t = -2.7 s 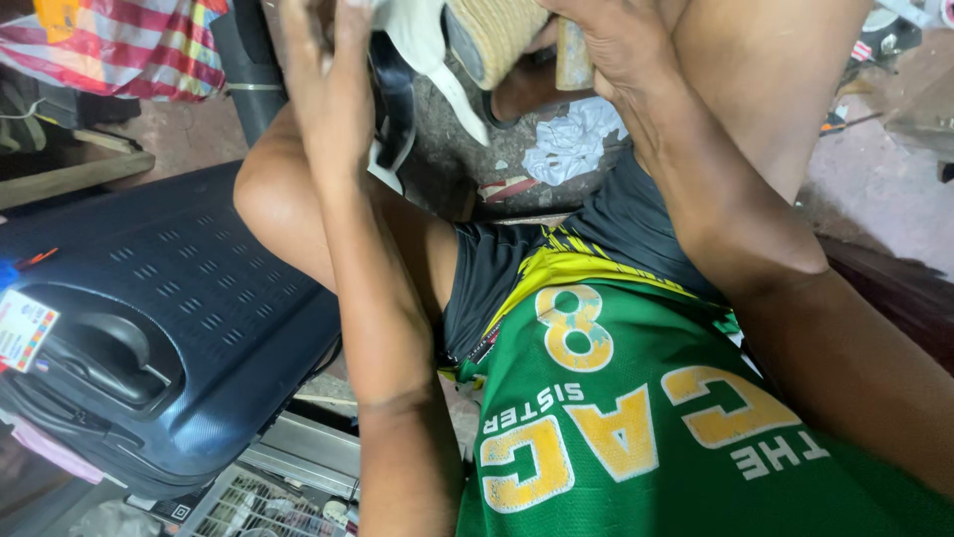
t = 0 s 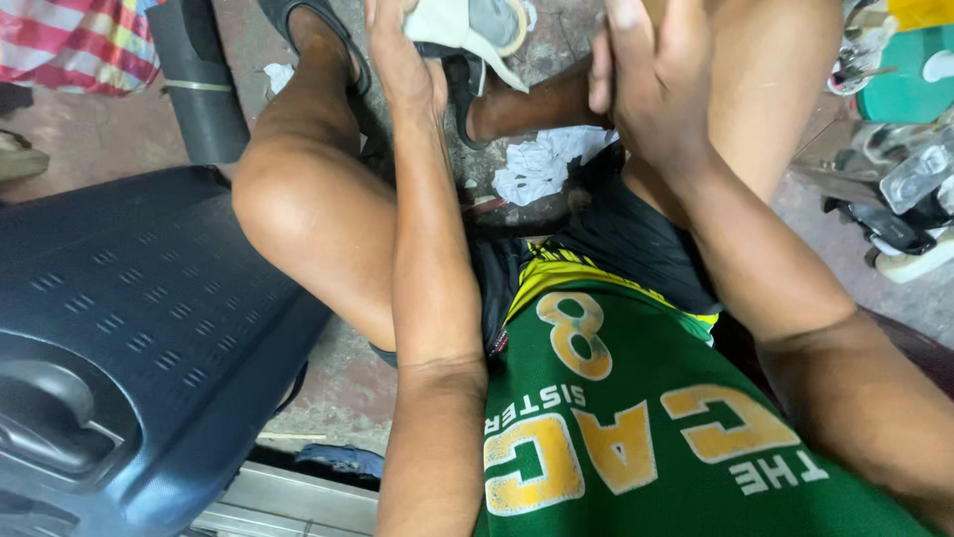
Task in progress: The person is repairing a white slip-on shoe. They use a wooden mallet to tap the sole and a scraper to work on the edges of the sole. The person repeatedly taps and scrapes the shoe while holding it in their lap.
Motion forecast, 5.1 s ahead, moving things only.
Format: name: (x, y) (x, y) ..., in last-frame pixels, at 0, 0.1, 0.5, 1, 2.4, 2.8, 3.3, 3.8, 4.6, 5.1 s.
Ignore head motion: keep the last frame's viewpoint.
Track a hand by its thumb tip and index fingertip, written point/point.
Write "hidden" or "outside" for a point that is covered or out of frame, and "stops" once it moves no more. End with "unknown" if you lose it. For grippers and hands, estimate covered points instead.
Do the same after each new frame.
white wedge shoe with woven sole: (468, 24) (474, 24) (484, 28) hidden (476, 55) (520, 71) (510, 66) (517, 72) (513, 69) (520, 74)
wooden-handled hammer: (650, 12) (647, 22) (603, 16) (609, 13) hidden (643, 4) (626, 19) (610, 33) (626, 54) (614, 57)
right hand: (618, 3)/(608, 37) (610, 35)/(611, 44) (589, 41)/(583, 39) (585, 38)/(586, 45) outside/(561, 16) (577, 15)/(591, 11) (537, 61)/outside (552, 55)/outside (550, 75)/(568, 36) (569, 64)/(586, 41)

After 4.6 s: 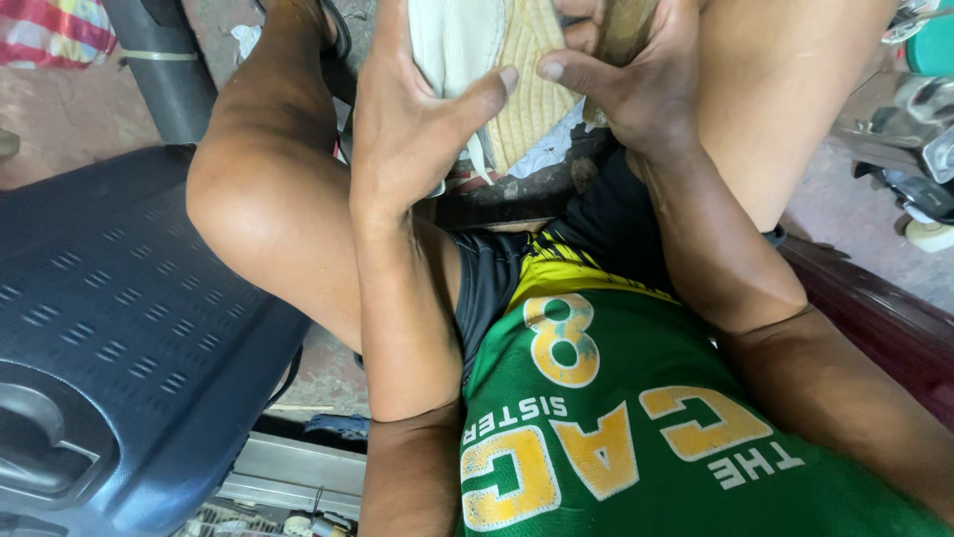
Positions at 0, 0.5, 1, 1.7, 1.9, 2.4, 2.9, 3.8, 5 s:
white wedge shoe with woven sole: (492, 60) (500, 67) (507, 54) (483, 17) (453, 10) outside outside (413, 3) (404, 0)
wooden-handled hammer: (623, 36) (609, 42) (607, 34) (617, 4) (600, 1) outside outside outside hidden
left hand: (504, 80)/outside (482, 17)/outside (485, 11)/outside (518, 66)/outside (479, 46)/outside outside outside (443, 28)/(391, 1) (433, 94)/(383, 54)
right hand: (535, 63)/(555, 14) (557, 53)/(576, 22) (560, 53)/(577, 16) (546, 48)/outside (551, 10)/outside outside (514, 1)/outside outside outside

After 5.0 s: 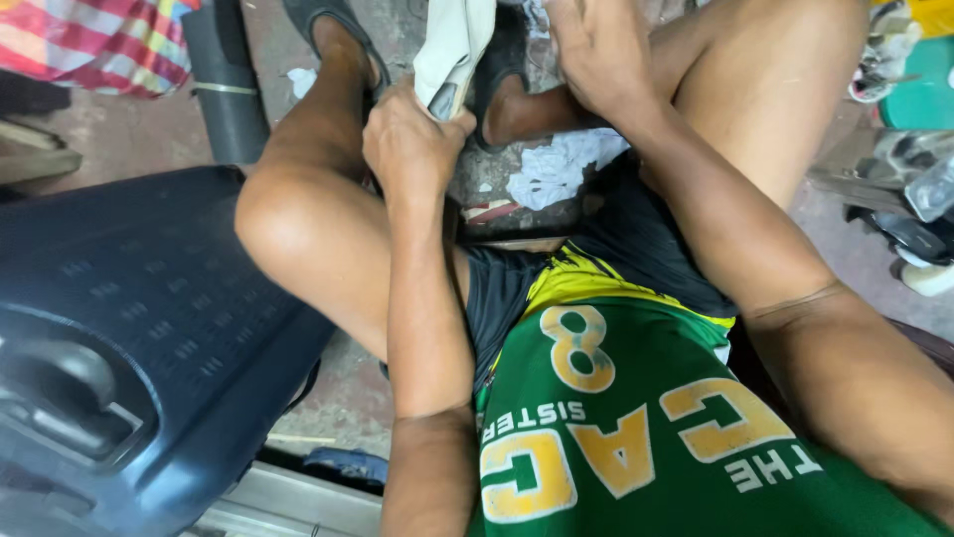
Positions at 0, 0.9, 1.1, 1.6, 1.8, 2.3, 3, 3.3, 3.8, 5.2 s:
white wedge shoe with woven sole: (453, 48) (448, 60) (451, 69) (447, 70) (441, 74) (443, 79) (532, 78) (573, 71) (535, 83) (538, 149)
wooden-handled hammer: hidden hidden hidden hidden hidden hidden (674, 52) (693, 62) (634, 71) hidden
left hand: (470, 123)/(430, 88) (427, 123)/(400, 55) (421, 123)/(404, 54) (448, 123)/(410, 73) (442, 125)/(400, 67) (446, 121)/(404, 70) (507, 170)/(487, 102) (483, 138)/(446, 30) (545, 111)/(530, 50) (512, 79)/(486, 95)
right hand: (559, 14)/(559, 43) (602, 7)/(587, 60) (573, 32)/(569, 70) (598, 29)/(597, 68) (612, 44)/(615, 72) (558, 49)/(567, 59) (598, 90)/outside (596, 116)/(651, 47) (545, 143)/(590, 48) unknown

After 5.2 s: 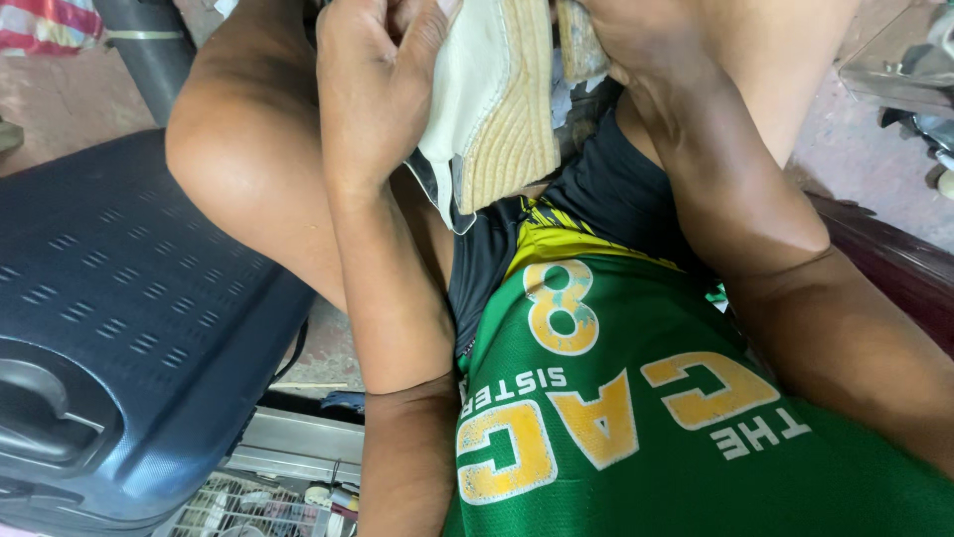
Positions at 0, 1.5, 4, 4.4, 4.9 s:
white wedge shoe with woven sole: (489, 90) (495, 8) (447, 26) (426, 29) outside
left hand: outside/(414, 25) (520, 60)/outside outside outside outside

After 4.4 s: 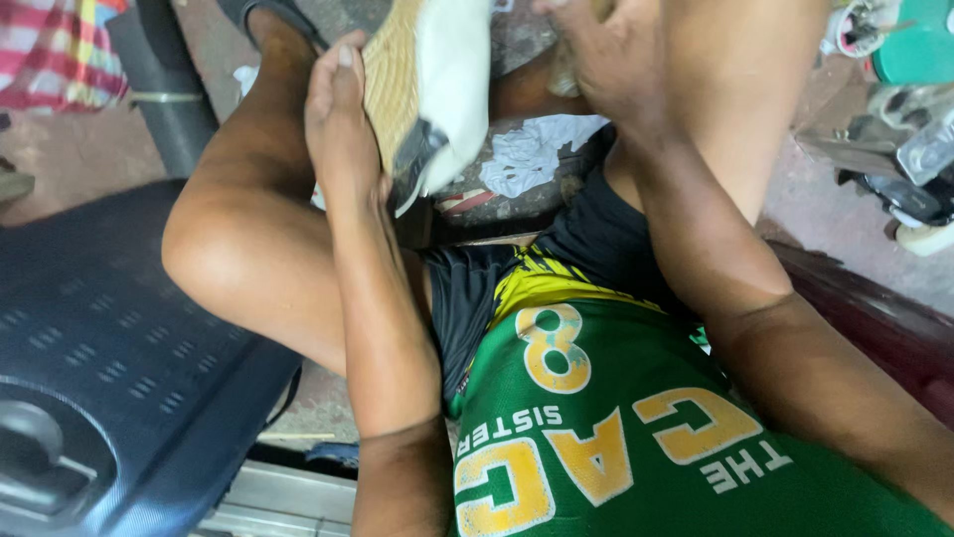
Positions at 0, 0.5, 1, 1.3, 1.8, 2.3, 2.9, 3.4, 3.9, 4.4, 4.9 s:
white wedge shoe with woven sole: (425, 87) (453, 53) (445, 29) (443, 38) (448, 46) (426, 45) (427, 38) (399, 42) (410, 43) (414, 50) (414, 67)
wooden-handled hammer: (575, 42) (511, 8) outside outside outside hidden hidden hidden hidden (498, 4) (626, 18)
left hand: (346, 50)/(363, 33) (386, 32)/(416, 19) (472, 90)/(393, 6) (438, 62)/(406, 22) (437, 72)/(413, 36) (421, 63)/(392, 26) (435, 82)/(400, 48) (410, 88)/(389, 57) (426, 58)/(386, 34) (409, 68)/(375, 38) (420, 154)/(403, 113)
right hand: outside/(544, 12) (491, 11)/outside outside (507, 6)/outside outside outside outside outside/(541, 1) outside/(532, 2) (483, 17)/(496, 12) (610, 57)/(584, 21)

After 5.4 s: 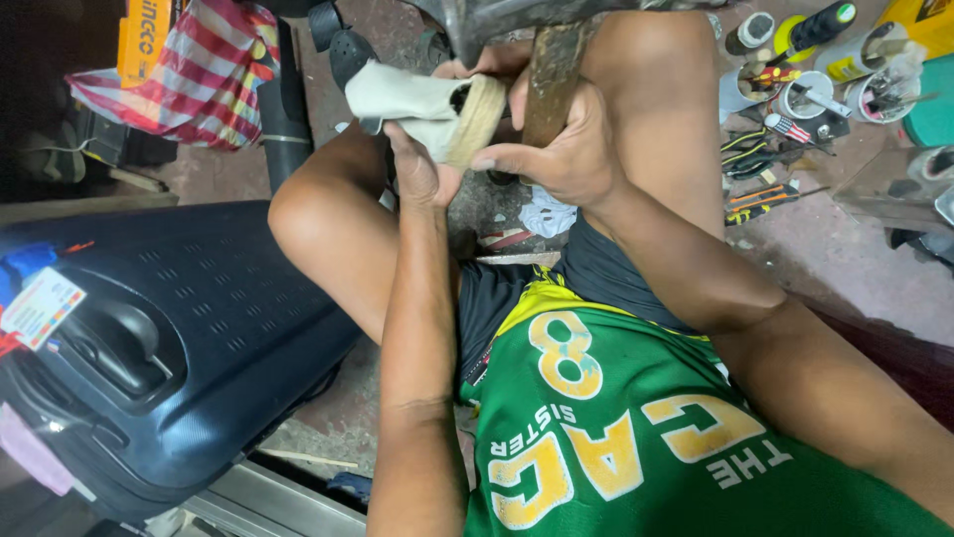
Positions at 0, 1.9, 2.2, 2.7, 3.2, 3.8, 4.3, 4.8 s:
white wedge shoe with woven sole: (432, 113) (419, 135) (393, 72) (404, 54) (409, 51) (469, 56) (532, 71) (515, 78)
wooden-handled hammer: (553, 72) (522, 115) (534, 56) (544, 22) (551, 33) (558, 46) (560, 61) (562, 76)
right hand: (479, 165)/(523, 124) (465, 169)/(494, 153) (490, 85)/(505, 56) (523, 18)/(536, 43) (528, 4)/(535, 33) outside (552, 10)/(549, 5) unknown

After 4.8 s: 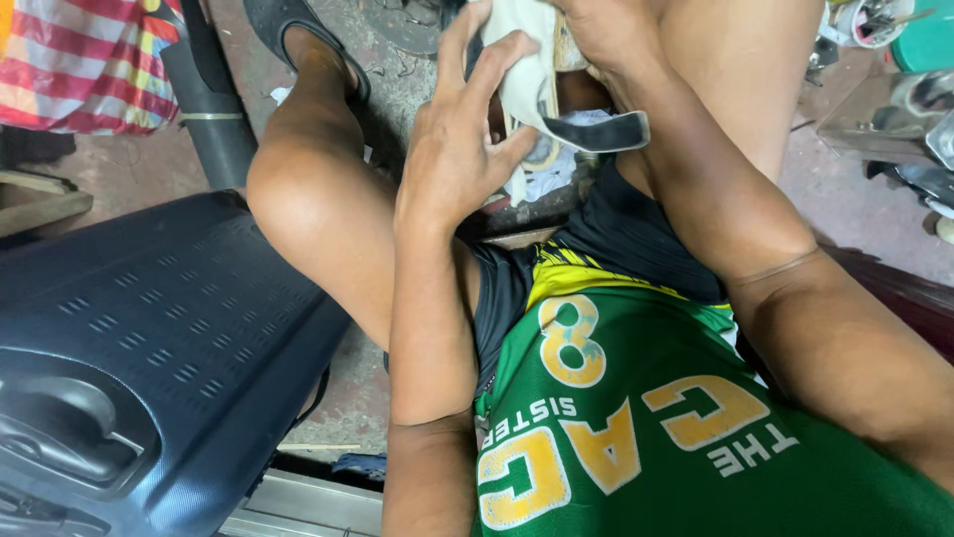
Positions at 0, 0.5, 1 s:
white wedge shoe with woven sole: (529, 72) (465, 56) (447, 33)
wooden-handled hammer: (569, 45) (569, 61) (561, 14)
left hand: (527, 129)/(522, 38) (401, 33)/(396, 16) (404, 78)/(369, 19)

